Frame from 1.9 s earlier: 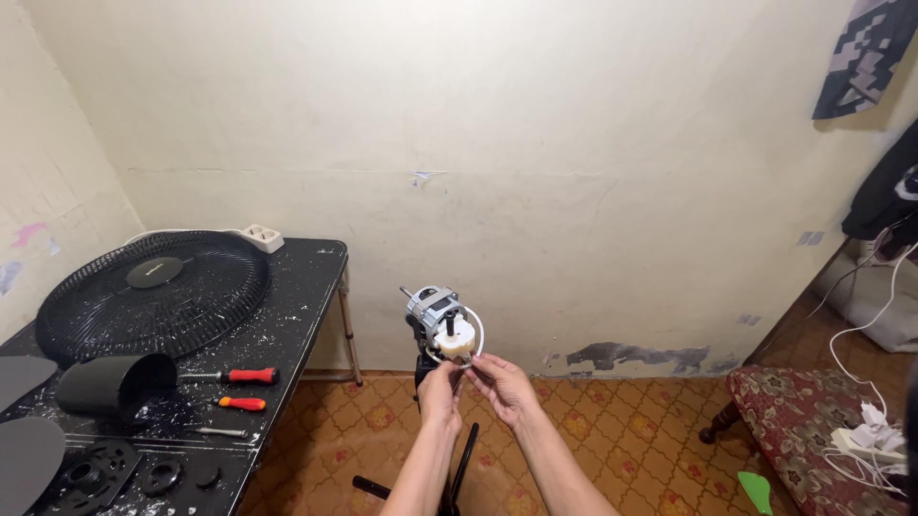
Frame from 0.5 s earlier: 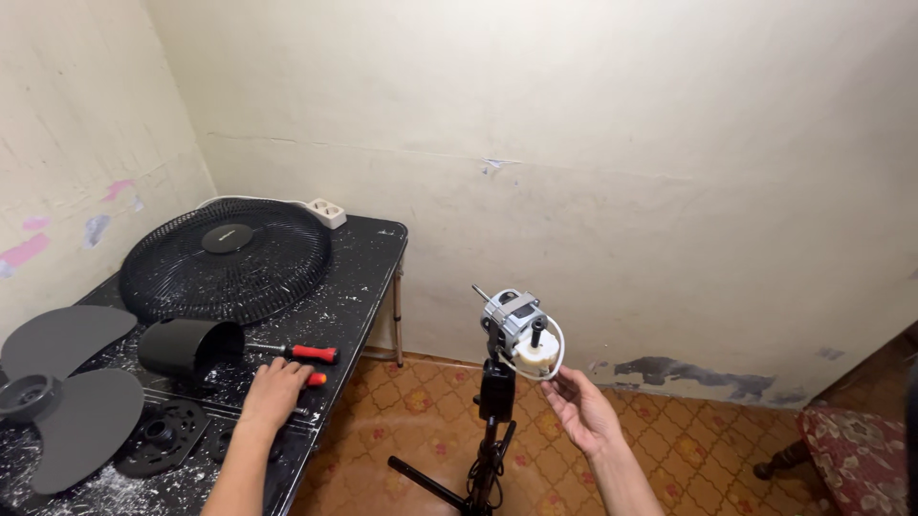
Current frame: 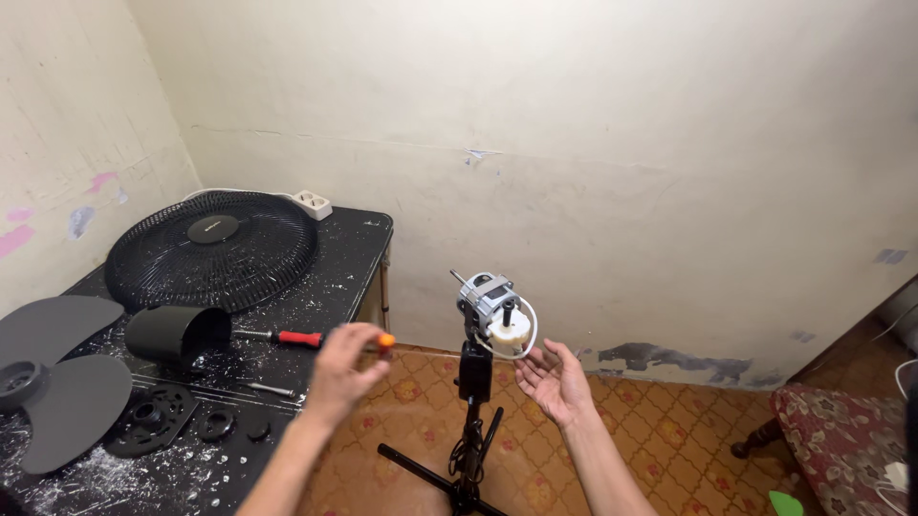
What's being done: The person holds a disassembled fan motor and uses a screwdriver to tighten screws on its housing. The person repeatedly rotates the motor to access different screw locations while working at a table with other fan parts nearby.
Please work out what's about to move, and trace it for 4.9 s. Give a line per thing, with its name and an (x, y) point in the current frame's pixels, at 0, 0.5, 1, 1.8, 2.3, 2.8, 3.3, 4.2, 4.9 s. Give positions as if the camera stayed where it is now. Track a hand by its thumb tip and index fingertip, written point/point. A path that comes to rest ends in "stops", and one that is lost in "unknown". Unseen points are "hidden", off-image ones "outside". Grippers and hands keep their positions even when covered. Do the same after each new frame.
small red and orange screwdriver: (382, 341) (523, 383) (519, 389) (538, 406) (537, 398) (535, 400) (536, 407) (541, 429) (537, 390)
left hand: (385, 359)/(380, 331) (536, 385)/(523, 374) (509, 364)/(511, 366) (502, 351)/(502, 347) (502, 352)/(504, 349) (507, 351)/(502, 345) stops
right hand: (548, 341)/(527, 347) (542, 344)/(519, 345) (529, 353)/(515, 343) (530, 361)/(526, 345) (522, 346)/(524, 349) (527, 348)/(525, 350) (537, 364)/(529, 353) (570, 408)/(548, 421) (535, 394)/(531, 383)

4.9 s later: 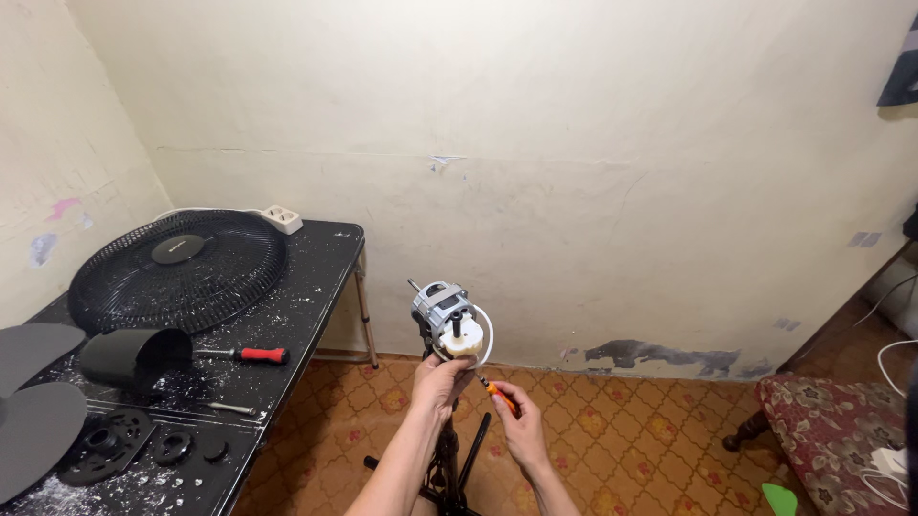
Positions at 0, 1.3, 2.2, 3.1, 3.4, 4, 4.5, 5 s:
left hand: (470, 358)/(465, 346) (470, 359)/(466, 349) (472, 363)/(470, 350) (465, 367)/(465, 356) (463, 367)/(466, 356) (462, 372)/(462, 356) (469, 390)/(450, 374) (470, 367)/(484, 348)

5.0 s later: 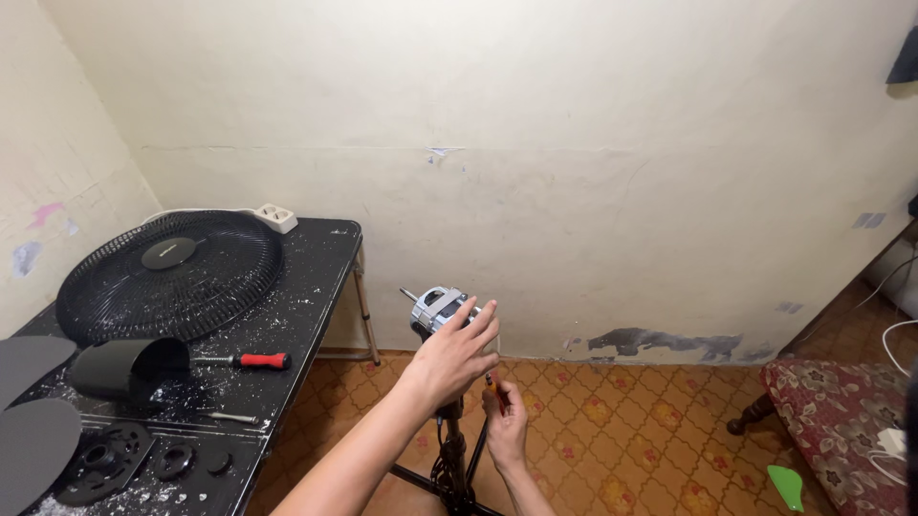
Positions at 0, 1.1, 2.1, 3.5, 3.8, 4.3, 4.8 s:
left hand: (474, 372)/(488, 351) (462, 385)/(459, 375) (471, 343)/(470, 330) (474, 366)/(472, 336) (473, 366)/(471, 336) (472, 366)/(469, 337) (460, 368)/(415, 330)
right hand: (487, 394)/(488, 380) (477, 404)/(473, 394) (489, 397)/(477, 406) (478, 392)/(474, 381) (476, 397)/(475, 396) (478, 392)/(466, 385) (480, 396)/(490, 400)

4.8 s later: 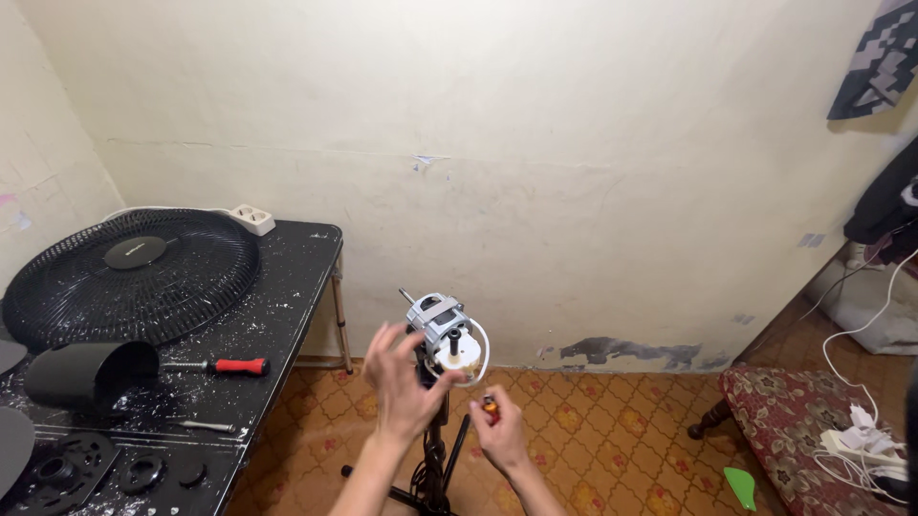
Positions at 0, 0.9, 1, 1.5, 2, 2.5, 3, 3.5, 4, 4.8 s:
small red and orange screwdriver: (491, 409) (492, 409) (494, 424) (505, 410) (513, 403) (507, 398) (504, 390) (510, 411) (495, 406) (482, 414)
fan motor on black stand: (445, 330) (445, 345) (439, 342) (448, 345) (447, 348) (451, 341) (446, 347) (450, 346) (443, 343) (446, 330)
left hand: (458, 374)/(415, 335) (450, 387)/(462, 383) (444, 387)/(458, 383) (459, 389)/(468, 383) (462, 396)/(469, 388) (463, 385)/(470, 379) (457, 375)/(472, 381) (459, 376)/(470, 383) (452, 371)/(469, 384) (451, 369)/(466, 371)
right hand: (471, 403)/(481, 408) (472, 397)/(476, 385) (470, 411)/(488, 380) (482, 396)/(481, 393) (487, 394)/(486, 391) (486, 390)/(487, 376) (482, 388)/(483, 380) (485, 378)/(479, 394) (476, 383)/(472, 393) (484, 370)/(472, 386)

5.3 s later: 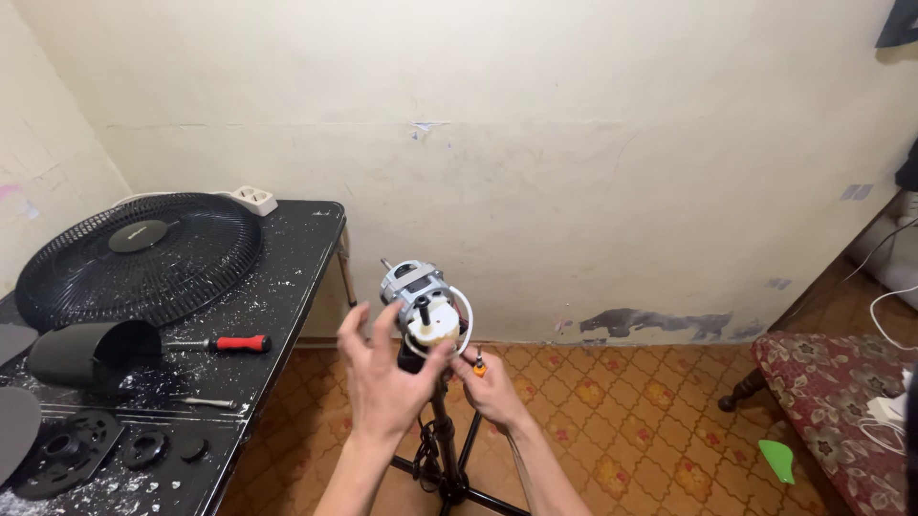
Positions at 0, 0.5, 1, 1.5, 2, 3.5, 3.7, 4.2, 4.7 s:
fan motor on black stand: (422, 302) (427, 310) (436, 308) (433, 309) (430, 304) (435, 307) (435, 308) (435, 312) (439, 317)
left hand: (442, 347)/(393, 310) (463, 342)/(432, 277) (472, 336)/(441, 271) (470, 331)/(435, 271) (465, 330)/(382, 296) (454, 329)/(400, 316) (455, 328)/(400, 318) (455, 333)/(404, 323) (459, 339)/(404, 329)
right hand: (452, 360)/(441, 360) (452, 366)/(457, 351) (462, 359)/(465, 352) (458, 368)/(454, 361) (462, 370)/(459, 379) (479, 384)/(476, 364) (478, 383)/(477, 364) (475, 379)/(470, 368) (471, 371)/(471, 361)

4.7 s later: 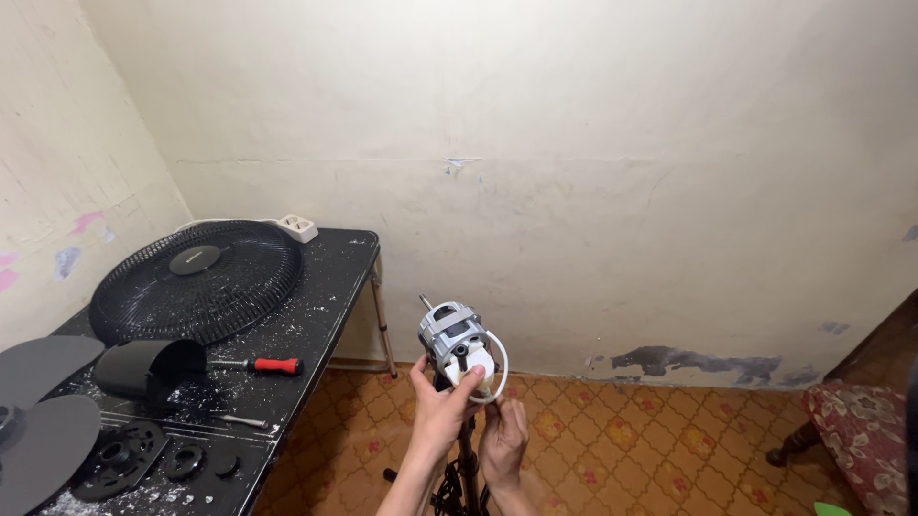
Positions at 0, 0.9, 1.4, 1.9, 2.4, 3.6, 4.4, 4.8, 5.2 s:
small red and orange screwdriver: (498, 410) (510, 419) (520, 381) (523, 389) (517, 362) (519, 403) (511, 406) (514, 411) (501, 416)
left hand: (478, 370)/(426, 356) (473, 392)/(417, 364) (484, 415)/(422, 378) (470, 416)/(449, 365) (481, 421)/(434, 319) (484, 391)/(430, 337) (466, 405)/(418, 360) (472, 428)/(432, 386) (467, 427)/(456, 390)
right hand: (490, 402)/(490, 392) (511, 405)/(504, 410) (500, 372)/(494, 366) (499, 380)/(499, 380) (485, 371)/(488, 318) (497, 386)/(495, 379) (493, 390)/(486, 381) (507, 386)/(496, 387) (507, 383)/(488, 384)

